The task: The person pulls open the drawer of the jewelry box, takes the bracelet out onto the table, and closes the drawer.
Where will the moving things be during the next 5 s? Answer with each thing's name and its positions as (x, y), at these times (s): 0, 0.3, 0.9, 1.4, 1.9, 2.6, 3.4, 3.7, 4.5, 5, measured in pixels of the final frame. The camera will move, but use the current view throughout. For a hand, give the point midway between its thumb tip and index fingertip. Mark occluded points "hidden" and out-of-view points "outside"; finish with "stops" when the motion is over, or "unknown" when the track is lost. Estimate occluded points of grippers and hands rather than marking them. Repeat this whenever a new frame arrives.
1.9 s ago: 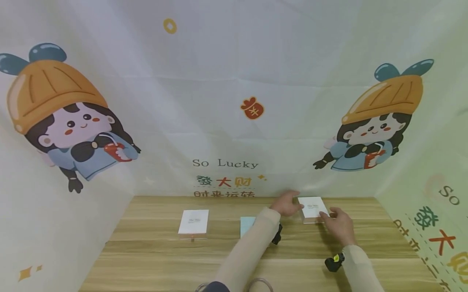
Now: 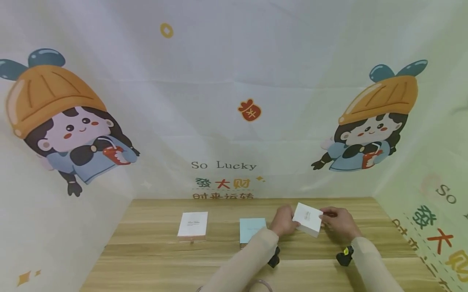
white jewelry box with drawer: (308, 219) (308, 223) (308, 228) (309, 228) (310, 228) (311, 228) (311, 228) stops
left hand: (287, 218) (288, 224) (290, 232) (291, 221) (297, 219) stops
right hand: (308, 209) (306, 210) (304, 211) (307, 208) (313, 214) (311, 221) (311, 221) (312, 222) (315, 221) (318, 221)

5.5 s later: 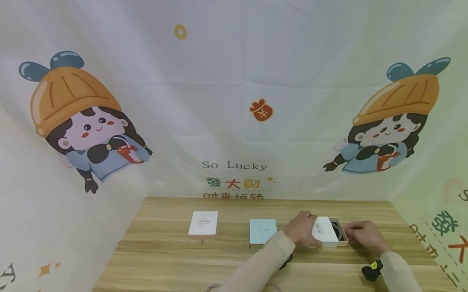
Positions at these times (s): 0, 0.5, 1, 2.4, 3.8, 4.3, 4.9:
right hand: (332, 224) (334, 224) (337, 224) (342, 223) (343, 223) (345, 217) (333, 221)

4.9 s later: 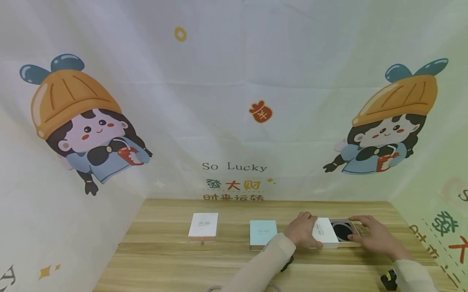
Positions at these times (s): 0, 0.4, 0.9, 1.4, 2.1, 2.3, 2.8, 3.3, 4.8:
pale bangle bracelet: (343, 231) (343, 231) (343, 231) (342, 231) (341, 230) (341, 230) (346, 228) (346, 231) (329, 283)
right hand: (334, 222) (326, 224) (322, 224) (321, 224) (319, 226) (320, 226) (325, 221) (323, 224) (306, 278)

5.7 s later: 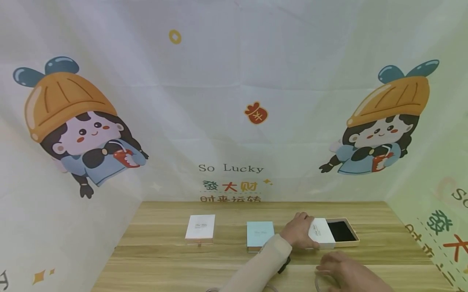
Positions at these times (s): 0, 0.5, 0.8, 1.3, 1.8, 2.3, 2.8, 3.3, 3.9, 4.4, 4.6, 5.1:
right hand: (306, 272) (313, 246) (320, 221) (341, 201) (350, 208) (341, 223) (342, 224) (341, 224) stops

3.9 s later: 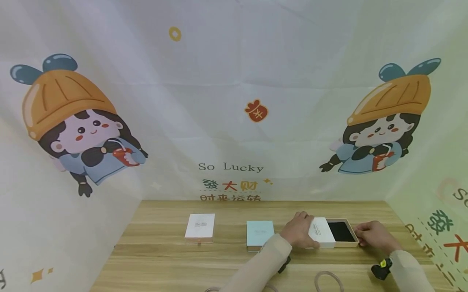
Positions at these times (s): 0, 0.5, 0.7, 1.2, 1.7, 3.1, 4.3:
white jewelry box with drawer: (331, 232) (330, 232) (330, 232) (329, 232) (327, 232) (321, 232) (318, 232)
right hand: (340, 225) (340, 225) (339, 224) (338, 223) (334, 224) (322, 226) (319, 215)

